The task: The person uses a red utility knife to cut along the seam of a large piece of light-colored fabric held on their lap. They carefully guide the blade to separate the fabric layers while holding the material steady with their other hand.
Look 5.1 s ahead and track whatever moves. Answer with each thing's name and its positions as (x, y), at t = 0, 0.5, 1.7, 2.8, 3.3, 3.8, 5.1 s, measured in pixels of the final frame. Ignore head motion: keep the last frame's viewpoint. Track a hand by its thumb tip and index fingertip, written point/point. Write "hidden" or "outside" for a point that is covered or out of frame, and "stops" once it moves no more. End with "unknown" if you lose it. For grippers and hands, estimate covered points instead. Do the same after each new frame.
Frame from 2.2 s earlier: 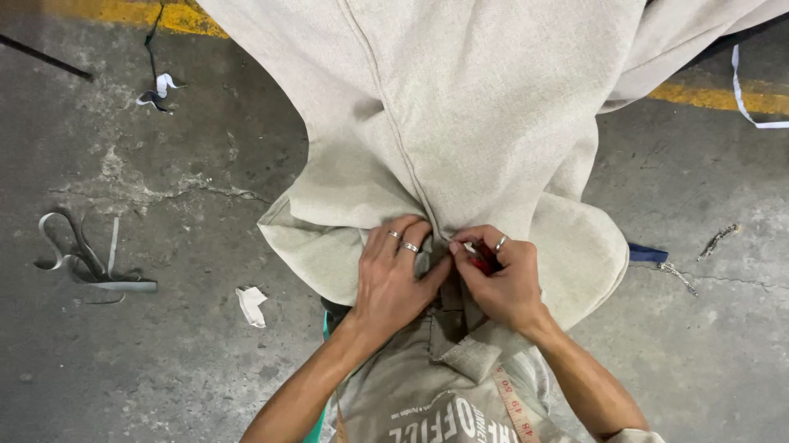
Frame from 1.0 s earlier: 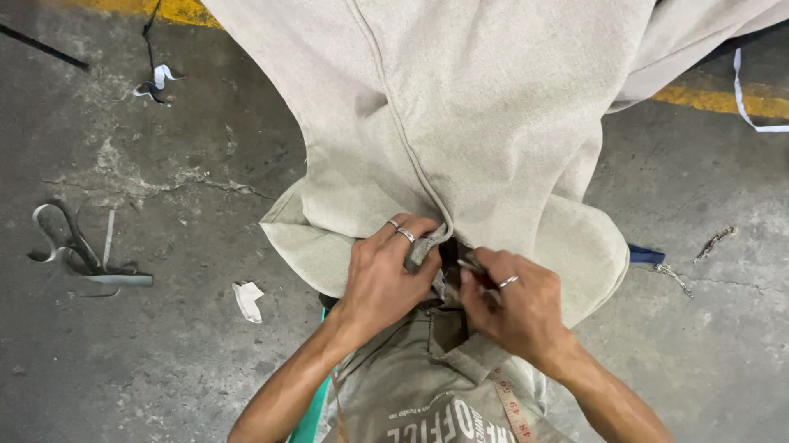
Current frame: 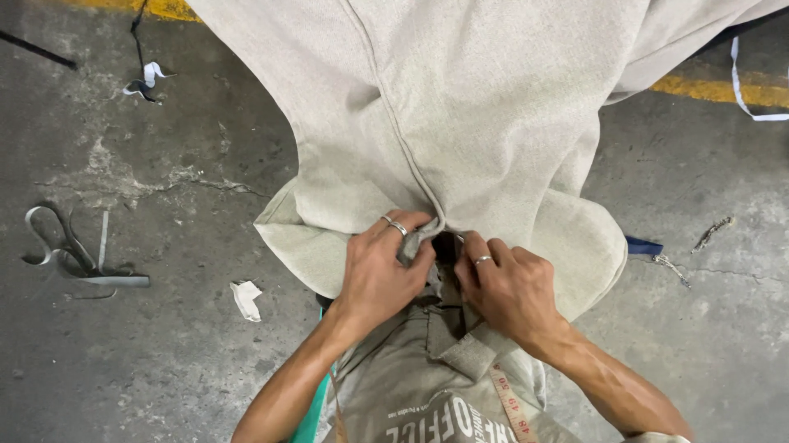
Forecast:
red utility knife: (461, 240) (484, 255) (459, 230) (496, 228) (464, 224) (464, 223) (468, 230)
left hand: (426, 238)/(431, 221) (443, 232)/(441, 222) (444, 234)/(444, 222) (444, 229)/(443, 215) (443, 224)/(443, 210) (450, 230)/(449, 213) (449, 231)/(453, 222)
right hand: (466, 257)/(470, 239) (465, 249)/(465, 233) (459, 243)/(464, 224) (476, 220)/(477, 212) (464, 243)/(470, 219) (461, 236)/(469, 215) (470, 248)/(474, 228)

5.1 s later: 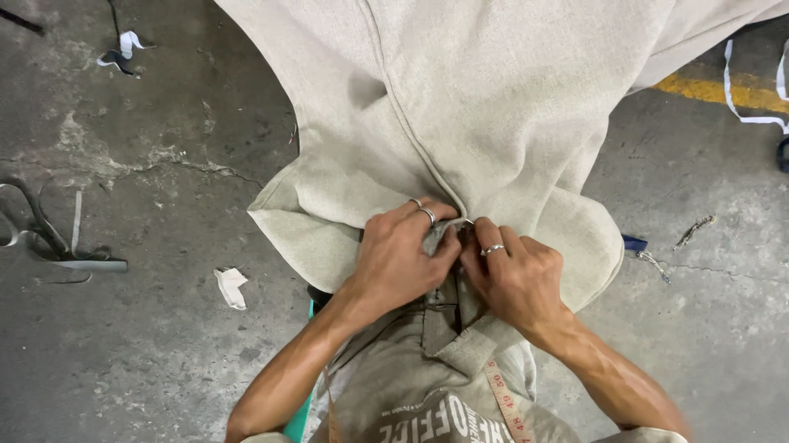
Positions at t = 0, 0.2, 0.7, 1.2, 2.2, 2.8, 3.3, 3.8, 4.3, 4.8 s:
red utility knife: (471, 225) (486, 245) (498, 232) (472, 226) (472, 222) (466, 214) (491, 237) (468, 232) (460, 209) (480, 237)
left hand: (453, 227)/(458, 217) (441, 216)/(446, 208) (445, 228)/(446, 221) (446, 217)/(452, 208) (442, 212)/(447, 203) (447, 217)/(452, 206) (441, 211)/(438, 204) (444, 213)/(446, 204) (443, 218)/(446, 209) (432, 205)/(436, 198)
right hand: (472, 244)/(477, 223) (483, 248)/(485, 235) (478, 221)/(480, 212) (467, 235)/(471, 218) (479, 230)/(480, 216) (466, 232)/(472, 208) (466, 221)/(470, 213) (460, 236)/(466, 219) (463, 221)/(469, 202) (482, 237)/(480, 224)

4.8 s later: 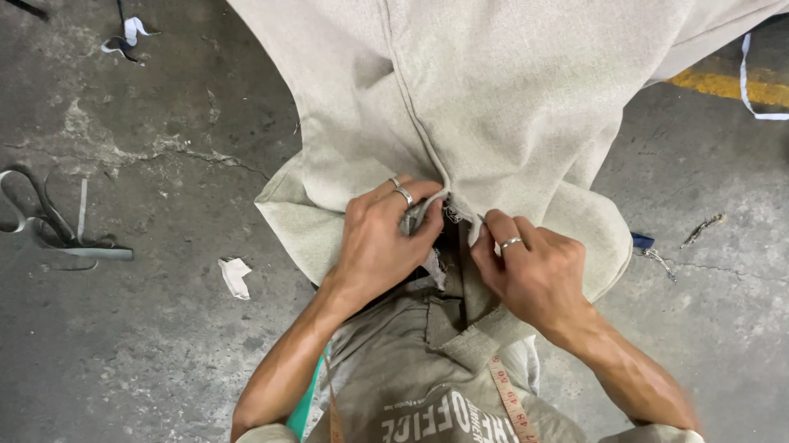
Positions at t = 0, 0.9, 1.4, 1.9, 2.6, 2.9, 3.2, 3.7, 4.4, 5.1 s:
red utility knife: (487, 230) (472, 213) (471, 204) (471, 203) (488, 221) (492, 226) (473, 248) (465, 213) (499, 225) (464, 211)
left hand: (439, 198)/(442, 190) (446, 208)/(455, 197) (447, 212)/(456, 201) (436, 198)/(447, 188) (445, 211)/(456, 195) (438, 214)/(444, 205) (439, 207)/(445, 200) (442, 212)/(448, 201) (445, 209)/(442, 197) (436, 209)/(449, 202)
right hand: (489, 231)/(488, 217) (469, 223)/(476, 208) (476, 214)/(478, 197) (476, 213)/(481, 199) (466, 214)/(465, 198) (468, 208)/(470, 198) (463, 247)/(467, 232) (471, 224)/(472, 204) (465, 215)/(472, 179) (465, 216)/(466, 205)

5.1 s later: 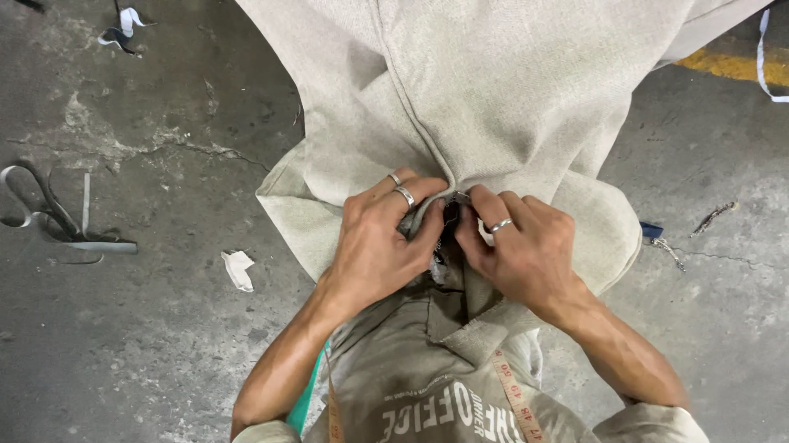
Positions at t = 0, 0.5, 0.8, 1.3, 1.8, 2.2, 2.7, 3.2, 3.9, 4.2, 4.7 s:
large light beige fabric cover: (476, 101) (474, 102) (475, 104) (474, 105) (471, 102) (474, 103) (471, 103) (472, 104) (471, 101) (473, 96) outside
red utility knife: (466, 201) (467, 194) (469, 195) (467, 193) (486, 207) (503, 213) (465, 195) (463, 191) (494, 244) (493, 205) (487, 192)
left hand: (436, 199)/(450, 191) (442, 199)/(453, 192) (445, 198)/(455, 191) (446, 199)/(457, 195) (439, 189)/(433, 177) (436, 192)/(444, 185) (441, 193)/(446, 186) (444, 192)/(450, 187) (435, 184)/(438, 175) (443, 189)/(448, 182) (438, 188)/(437, 188)
right hand: (468, 206)/(468, 195) (474, 202)/(475, 188) (475, 203)/(476, 189) (474, 203)/(474, 185) (456, 195)/(458, 184) (471, 189)/(488, 171) (468, 204)/(472, 184) (466, 203)/(471, 178) (482, 247)/(493, 230) (462, 194)/(462, 183) (474, 192)/(465, 174)

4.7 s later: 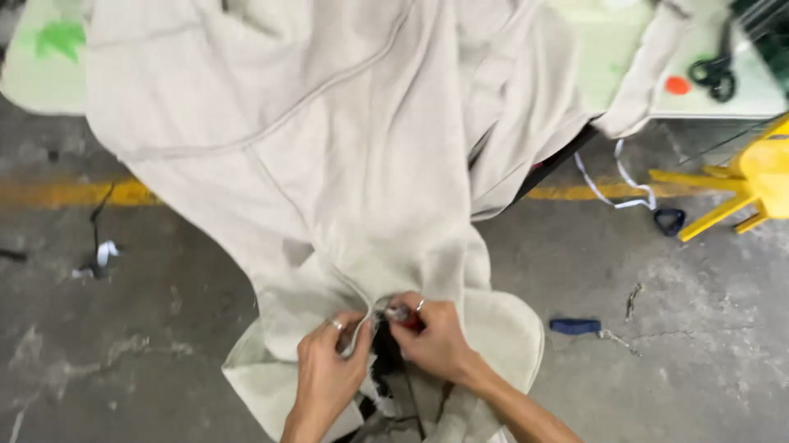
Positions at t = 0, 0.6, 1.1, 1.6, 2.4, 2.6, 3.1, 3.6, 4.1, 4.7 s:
large light beige fabric cover: (357, 178) (359, 109) (356, 122) (346, 126) (352, 134) (352, 132) (381, 229) (377, 230) (374, 236) (374, 241)
red utility knife: (406, 317) (416, 334) (412, 329) (438, 337) (428, 358) (453, 356) (418, 340) (398, 322) (395, 320) (416, 333)
left hand: (367, 323)/(367, 323) (344, 312)/(342, 325) (368, 324)/(363, 325) (353, 316)/(350, 313) (372, 337)/(363, 351) (390, 344)/(379, 359) (379, 322)/(377, 319) (377, 324)/(379, 320) (379, 324)/(377, 320) (372, 320)/(373, 317)
right hand: (397, 320)/(386, 308) (397, 325)/(386, 323) (392, 318)/(393, 317) (422, 330)/(412, 327) (395, 354)/(397, 339) (420, 348)/(418, 350) (400, 342)/(390, 328) (396, 324)/(395, 315) (396, 322)/(394, 317) (390, 323)/(391, 307)

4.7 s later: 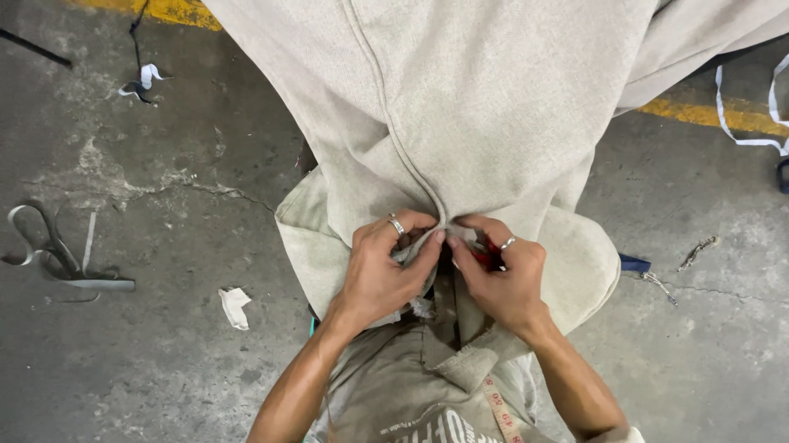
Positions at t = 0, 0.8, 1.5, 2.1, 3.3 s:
red utility knife: (482, 256) (454, 229) (451, 229) (447, 223) (464, 242)
left hand: (437, 231)/(439, 228) (421, 226)/(429, 220) (417, 227)/(424, 218) (423, 229)/(432, 223) (415, 223)/(418, 215)
right hand: (453, 237)/(459, 219) (455, 237)/(454, 218) (456, 237)/(457, 224) (450, 227)/(453, 214) (430, 227)/(436, 211)

